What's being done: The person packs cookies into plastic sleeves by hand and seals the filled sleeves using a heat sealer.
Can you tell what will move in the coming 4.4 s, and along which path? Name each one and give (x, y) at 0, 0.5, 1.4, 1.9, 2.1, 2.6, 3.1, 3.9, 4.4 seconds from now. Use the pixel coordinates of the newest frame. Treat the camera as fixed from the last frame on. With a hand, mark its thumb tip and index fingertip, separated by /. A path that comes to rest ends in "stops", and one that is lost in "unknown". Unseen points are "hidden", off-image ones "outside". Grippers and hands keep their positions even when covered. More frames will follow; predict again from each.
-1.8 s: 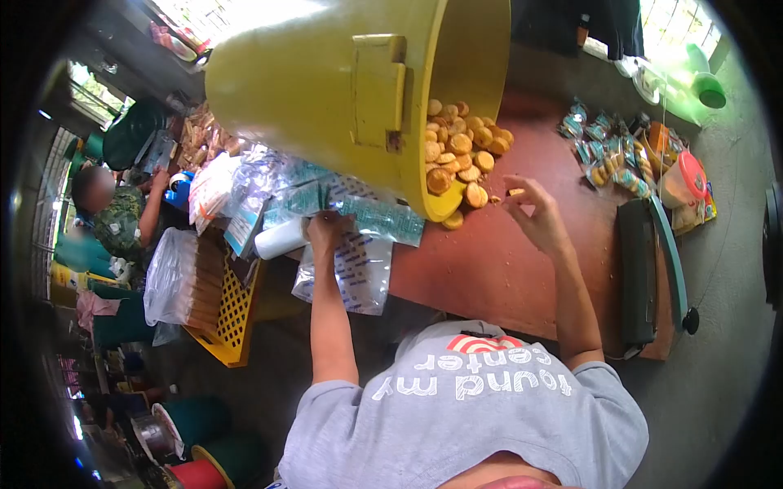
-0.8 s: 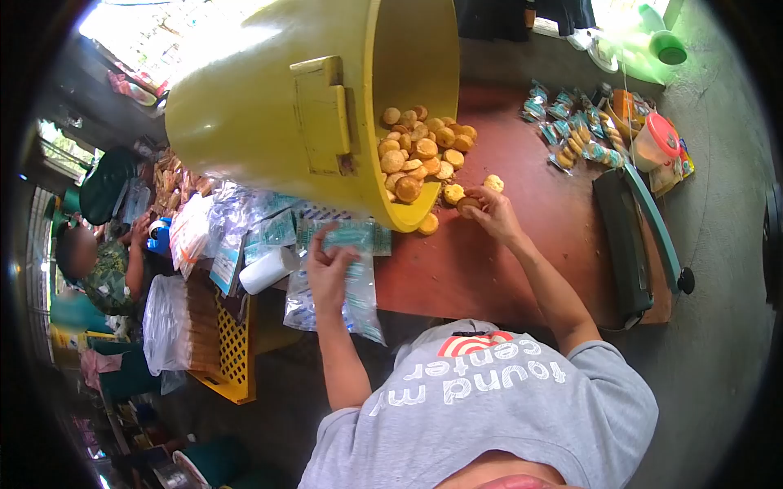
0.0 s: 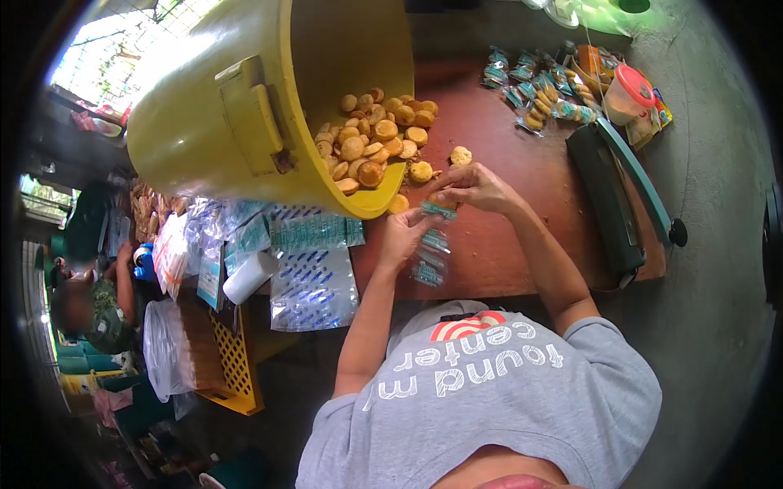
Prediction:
clear teal-printed plastic sleeve: (433, 244) (426, 242) (425, 247) (402, 257) (422, 241) (422, 227) (421, 217) (428, 219) (437, 217)
round golden cookie: (440, 200) (426, 241) (428, 238) hidden hidden hidden hidden hidden hidden
round golden cookie: (421, 171) (419, 170) (423, 206) hidden hidden hidden hidden hidden hidden
round golden cookie: (398, 204) (398, 204) (398, 204) (411, 190) (432, 168) (424, 210) hidden hidden hidden
round golden cookie: (417, 136) (417, 136) (417, 136) (417, 136) (417, 136) (417, 136) (423, 140) (428, 213) hidden
left hand: (439, 219)/(439, 215) (432, 232)/(433, 220) (427, 229)/(431, 217) (419, 263)/(413, 235) (440, 250)/(433, 222) (440, 225)/(435, 213) (439, 212)/(433, 198) (430, 202)/(439, 194) (451, 213)/(449, 199)
right hand: (440, 196)/(432, 192) (421, 179)/(417, 171) (417, 206)/(419, 204) (416, 199)/(415, 183) (442, 163)/(433, 155) (419, 157)/(417, 155) (430, 129)/(424, 120) (419, 154)/(409, 134) (462, 147)/(446, 132)

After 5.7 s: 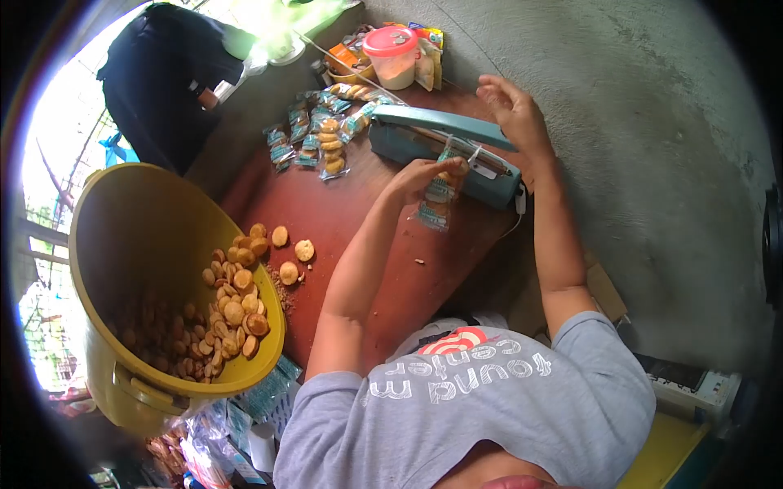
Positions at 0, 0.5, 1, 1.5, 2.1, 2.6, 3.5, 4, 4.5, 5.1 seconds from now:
clear teal-printed plastic sleeve: (442, 189) (445, 191) (447, 184) (362, 268) (308, 167) (312, 186) stops
clear teal-printed plastic sleeve: hidden hidden hidden hidden (268, 387) (270, 384) (325, 322) (322, 308) (324, 298) (334, 329)
round golden cookie: (289, 273) (289, 273) (289, 273) (289, 273) (289, 273) (289, 273) (286, 311) (304, 290) (304, 284) (304, 304)
left hand: (458, 159)/(461, 173) (448, 182)/(444, 188) (446, 193)/(442, 194) (356, 290)/(348, 271) (268, 412)/(261, 414) (256, 411)/(255, 415) (312, 326)/(307, 324) (301, 309)/(298, 303) (310, 294)/(300, 283) (318, 314)/(322, 300)
right hand: (481, 91)/(482, 82) (497, 138)/(490, 131) (497, 139)/(492, 129) (350, 265)/(334, 225) (296, 199)/(295, 183) (286, 282)/(281, 275) (283, 310)/(272, 302) (299, 292)/(293, 281) (297, 284)/(294, 277) (300, 309)/(303, 304)

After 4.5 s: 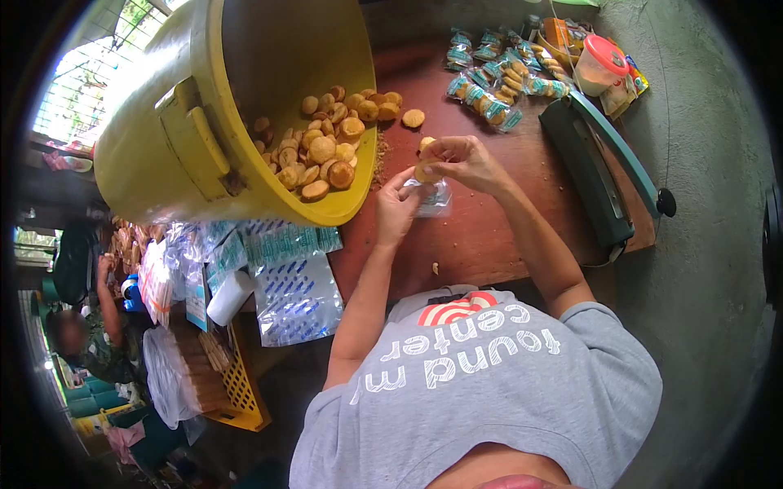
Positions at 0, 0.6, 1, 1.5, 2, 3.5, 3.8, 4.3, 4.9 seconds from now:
clear teal-printed plastic sleeve: (429, 198) (417, 231) (405, 213) (406, 217) (409, 218) (415, 218) (401, 223) (397, 207) (400, 217)
round golden cookie: (427, 171) (412, 188) (402, 200) (405, 203) (407, 204) hidden hidden hidden hidden
round golden cookie: hidden hidden hidden (436, 161) (429, 163) (401, 175) hidden hidden hidden
left hand: (431, 184)/(424, 167) (426, 207)/(431, 198) (408, 204)/(410, 192) (412, 209)/(411, 194) (415, 210)/(414, 197) (420, 204)/(416, 189) (407, 202)/(412, 193) (414, 205)/(403, 186) (394, 184)/(403, 182)
right hand: (427, 166)/(425, 159) (410, 189)/(411, 187) (388, 115)/(394, 101) (445, 168)/(443, 161) (437, 163)/(431, 148) (405, 182)/(408, 171) (384, 150)/(380, 148) (392, 120)/(390, 120) (382, 175)/(381, 173)

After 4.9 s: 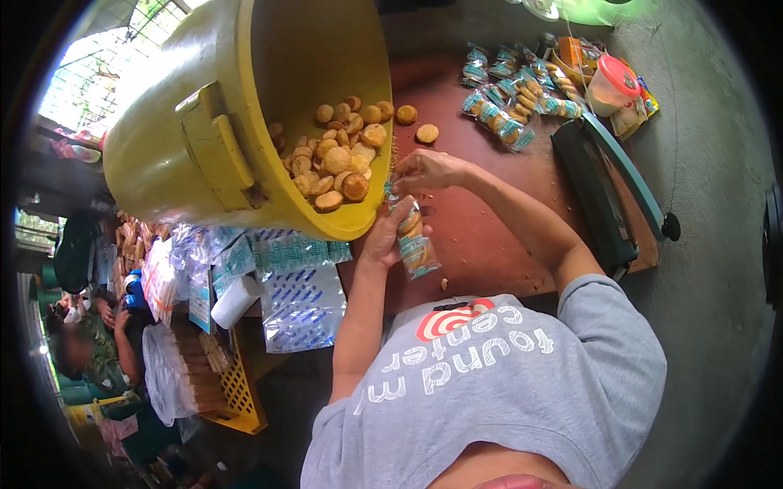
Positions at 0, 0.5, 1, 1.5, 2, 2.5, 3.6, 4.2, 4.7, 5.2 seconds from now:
clear teal-printed plastic sleeve: (412, 232) (416, 218) (423, 216) (463, 220) (569, 216) (577, 208) (582, 212) (505, 180) (526, 100) (526, 100)
clear teal-printed plastic sleeve: hidden hidden hidden hidden hidden hidden hidden hidden (300, 249) (288, 262)
round golden cookie: (427, 133) (427, 133) (427, 133) (427, 133) (427, 133) (427, 133) (427, 133) (427, 133) (427, 133) (420, 160)
left hand: (409, 200)/(417, 198) (431, 211)/(427, 194) (435, 194)/(437, 189) (490, 191)/(493, 193) (600, 214)/(594, 227) (619, 201)/(609, 212) (594, 216)/(583, 219) (442, 252)/(442, 232) (260, 263)/(250, 263) (257, 268)/(243, 254)
right hand: (398, 190)/(396, 188) (402, 123)/(399, 115) (421, 173)/(418, 175) (484, 176)/(480, 171) (629, 202)/(631, 186) (679, 178)/(682, 174) (657, 220)/(660, 207) (507, 177)/(511, 132) (449, 144)/(446, 113) (416, 164)/(409, 142)

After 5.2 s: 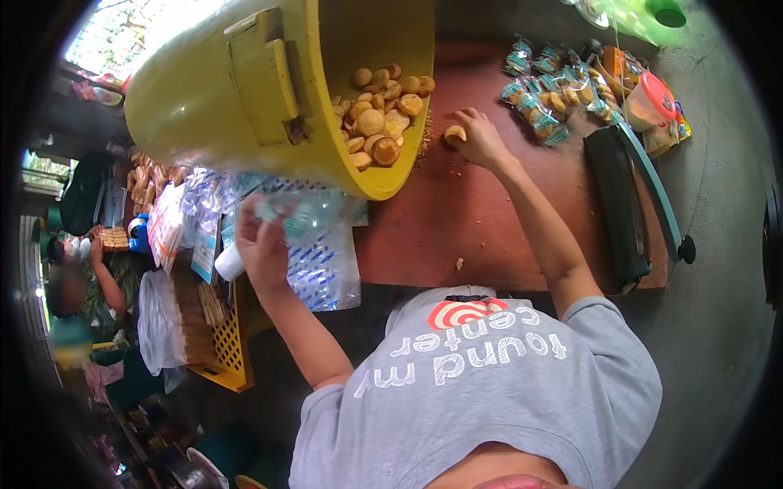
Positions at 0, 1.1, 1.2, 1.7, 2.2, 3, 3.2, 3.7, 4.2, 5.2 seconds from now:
clear teal-printed plastic sleeve: (308, 214) (451, 235) (440, 233) (429, 227) (448, 213) (428, 228) (428, 223) (429, 222) (438, 218) (446, 229)
round golden cookie: (455, 136) hidden hidden (428, 210) hidden hidden hidden hidden hidden hidden
round golden cookie: (385, 152) (385, 152) (385, 152) (431, 137) (455, 159) hidden hidden hidden hidden hidden
round golden cookie: hidden hidden hidden (405, 136) (405, 136) (405, 136) (405, 136) (404, 141) (424, 145) hidden
left hand: (275, 216)/(262, 199) (449, 207)/(457, 203) (448, 227)/(453, 221) (438, 220)/(438, 210) (460, 208)/(460, 193) (439, 203)/(438, 188) (440, 201)/(437, 187) (444, 213)/(434, 197) (459, 210)/(446, 191) (456, 196)/(453, 187)
right hand: (450, 138)/(446, 116) (446, 210)/(447, 200) (440, 209)/(440, 199) (428, 144)/(419, 129) (464, 162)/(452, 152) (426, 187)/(425, 177) (423, 166)/(420, 167) (409, 150)/(400, 133) (433, 143)/(426, 133) (442, 179)/(442, 180)

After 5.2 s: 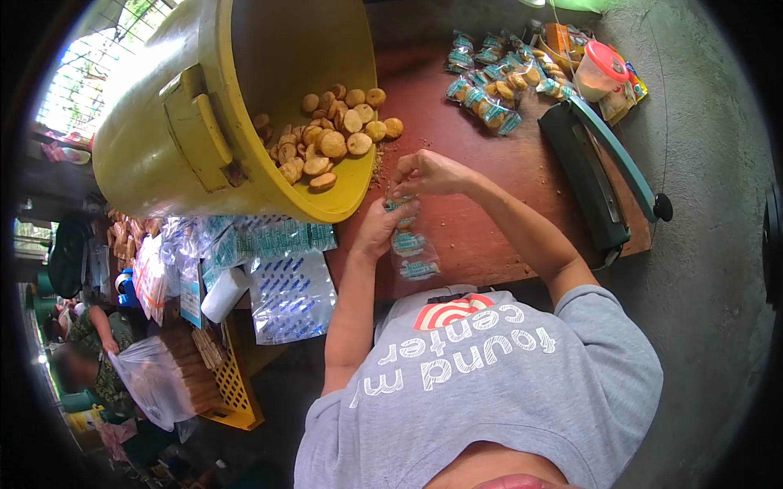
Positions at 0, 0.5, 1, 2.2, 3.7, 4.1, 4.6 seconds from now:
clear teal-printed plastic sleeve: (410, 238) (414, 240) (408, 213) (392, 192) (410, 197) (472, 192) (574, 194)
left hand: (413, 204)/(411, 196) (418, 204)/(416, 195) (420, 205)/(420, 202) (415, 207)/(403, 188) (419, 184)/(420, 183) (479, 190)/(478, 180) (594, 189)/(583, 193)
right hand: (396, 191)/(397, 191) (399, 197)/(402, 187) (395, 160)/(412, 165) (395, 143)/(382, 137) (409, 158)/(408, 158) (479, 169)/(475, 159) (676, 163)/(675, 156)

